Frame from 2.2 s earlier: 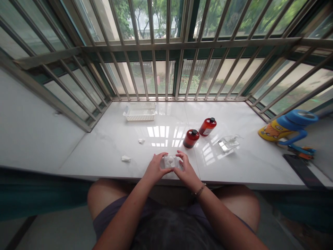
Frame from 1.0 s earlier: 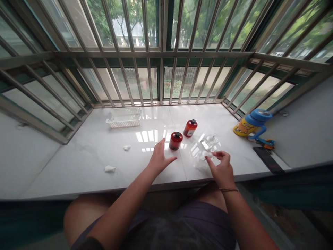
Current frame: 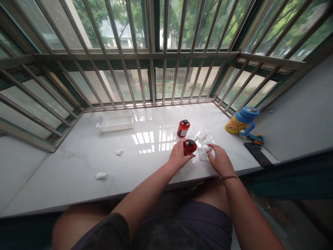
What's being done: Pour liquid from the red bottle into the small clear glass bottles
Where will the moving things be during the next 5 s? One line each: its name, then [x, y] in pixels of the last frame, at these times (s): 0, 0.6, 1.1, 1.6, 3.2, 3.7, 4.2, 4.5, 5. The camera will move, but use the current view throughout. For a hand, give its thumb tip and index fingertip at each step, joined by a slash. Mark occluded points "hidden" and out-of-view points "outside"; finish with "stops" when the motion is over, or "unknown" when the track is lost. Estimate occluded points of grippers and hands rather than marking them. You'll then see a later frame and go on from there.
square clear glass bottle: [206, 153] [210, 152] [210, 152] [210, 152] [210, 152] [210, 152] [200, 145] [190, 141] [190, 141]
square clear glass bottle: [203, 140] [203, 140] [202, 140] [177, 128] [160, 149] stops
red plastic bottle: [189, 148] [188, 149] [188, 149] [188, 149] [180, 133] stops
red plastic bottle with white label: [183, 128] [183, 127] [165, 125] [128, 142] [127, 149] stops
white pump dispenser top: [206, 137] [205, 135] [204, 134] [181, 121] [160, 145] stops
black bottle cap: [185, 122] [185, 122] [164, 118] [125, 137] [124, 143] stops
left hand: [194, 157]/[186, 138] [188, 133]/[180, 118] [169, 129]/[163, 119] [132, 145]/[125, 136] unknown
right hand: [208, 151]/[207, 145] [207, 137]/[205, 131] [204, 134]/[202, 132] [180, 120]/[178, 118] [182, 127]/[182, 128] [204, 139]/[208, 138] [207, 141]/[206, 140] [195, 133]/[196, 128] [156, 148]/[158, 137]

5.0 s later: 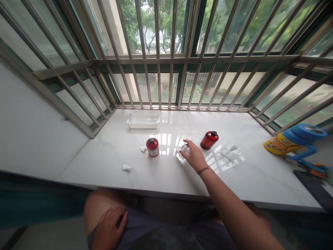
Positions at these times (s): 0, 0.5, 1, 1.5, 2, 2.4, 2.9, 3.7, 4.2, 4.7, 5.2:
square clear glass bottle: [183, 153] [182, 176] [184, 173] [183, 174] stops
white pump dispenser top: [185, 149] [184, 171] [185, 169] [184, 171] [183, 171] [184, 170] [184, 171] [184, 171] [192, 167] stops
left hand: [126, 214]/[126, 213] [172, 194]/[170, 177] [184, 180]/[183, 166] [186, 181]/[184, 165] [186, 181]/[184, 165] [183, 178]/[184, 165] [182, 177]/[183, 165] [183, 178]/[184, 165] [187, 183]/[182, 162] [141, 190]/[138, 179] [122, 194]/[113, 189]
right hand: [180, 151]/[183, 141] [179, 169]/[186, 162] [181, 172]/[187, 163] [193, 172]/[195, 158] [193, 174]/[195, 159] [183, 173]/[189, 159] [184, 174]/[191, 158] [182, 173]/[189, 157] [191, 171]/[198, 158] stops

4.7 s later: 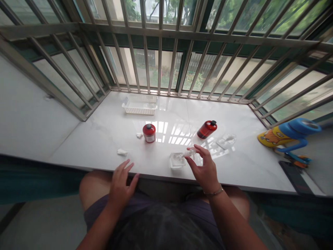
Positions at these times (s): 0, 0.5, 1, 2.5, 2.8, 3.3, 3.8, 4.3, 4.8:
white pump dispenser top: [188, 154] [187, 154] [188, 154] [189, 155] [190, 155] [200, 150] [198, 152] hidden hidden
left hand: [136, 174]/[133, 164] [117, 176]/[108, 171] [105, 171]/[92, 171] [105, 172]/[95, 172] [105, 172]/[94, 172] [105, 172]/[94, 172] [105, 172]/[94, 172] [104, 173]/[95, 173] [103, 175]/[95, 174]
right hand: [187, 157]/[195, 145] [187, 156]/[194, 144] [185, 157]/[193, 144] [185, 157]/[193, 142] [186, 158]/[196, 141] [196, 151]/[205, 140] [194, 153]/[205, 141] [147, 172]/[137, 168] [108, 168]/[102, 163]

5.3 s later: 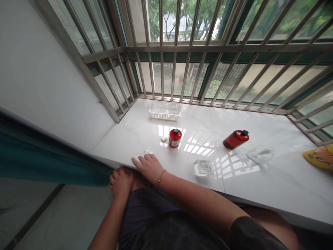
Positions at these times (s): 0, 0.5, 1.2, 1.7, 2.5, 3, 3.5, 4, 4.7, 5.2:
red plastic bottle with white label: [175, 138] [175, 138] [180, 169] [178, 188] [181, 195] [183, 196] [181, 192] [173, 165] [180, 157] [180, 158]
black bottle cap: [176, 131] [178, 130] [194, 166] [190, 186] [193, 188] [195, 190] [208, 190] [236, 163] [239, 160] [239, 160]
left hand: [130, 171]/[123, 168] [130, 170]/[123, 167] [132, 175]/[129, 169] [176, 190]/[181, 176] [181, 203]/[187, 184] [182, 203]/[189, 184] [181, 201]/[187, 179] [180, 172]/[174, 154] [187, 164]/[180, 149] [188, 163]/[179, 149]
right hand: [139, 166]/[134, 159] [176, 132]/[178, 132] [190, 168]/[190, 164] [185, 191]/[188, 188] [193, 203]/[188, 192] [196, 204]/[189, 192] [205, 196]/[198, 189] [231, 165]/[232, 165] [206, 175]/[208, 157] [204, 176]/[209, 163]

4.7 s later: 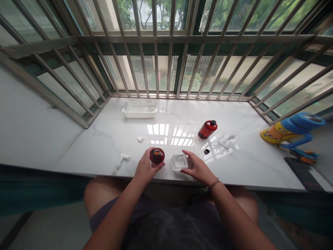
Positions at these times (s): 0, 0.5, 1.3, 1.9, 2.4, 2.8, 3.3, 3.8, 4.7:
square clear glass bottle: [180, 162] [182, 165] [186, 161] [184, 161] [185, 161] [187, 164] [190, 170] stops
red plastic bottle with white label: [157, 156] [157, 157] [163, 170] [166, 170] [167, 171] [161, 170] [164, 168] [166, 170] [167, 170]
left hand: [163, 163]/[155, 149] [163, 162]/[154, 149] [169, 180]/[161, 159] [170, 180]/[165, 159] [171, 181]/[165, 159] [166, 180]/[159, 158] [166, 180]/[163, 156] [167, 181]/[166, 157] [168, 182]/[167, 158]
right hand: [182, 170]/[183, 151] [180, 171]/[184, 157] [182, 168]/[190, 153] [185, 166]/[189, 153] [183, 167]/[190, 152] [184, 172]/[190, 154] [189, 182]/[194, 158] [189, 181]/[191, 158] [189, 177]/[188, 156]

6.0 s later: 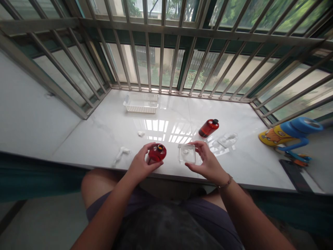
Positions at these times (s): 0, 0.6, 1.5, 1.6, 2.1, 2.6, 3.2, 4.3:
square clear glass bottle: [187, 154] [195, 142] [192, 139] stops
red plastic bottle with white label: [157, 154] [141, 149] stops
small crumpled white tissue: [141, 133] [141, 133] [141, 133] [141, 133] [141, 133] [141, 133] hidden [169, 180]
left hand: [161, 162]/[156, 144] [148, 155]/[139, 141] [122, 137]/[125, 137] [120, 140]/[123, 140] [124, 153]/[121, 148] [141, 136]/[141, 134] unknown
right hand: [186, 163]/[191, 145] [194, 148]/[200, 134] [188, 141]/[197, 132] [188, 141]/[197, 132] [195, 151]/[203, 139] [196, 178]/[198, 168] [195, 183]/[192, 178] [171, 182]/[172, 183]

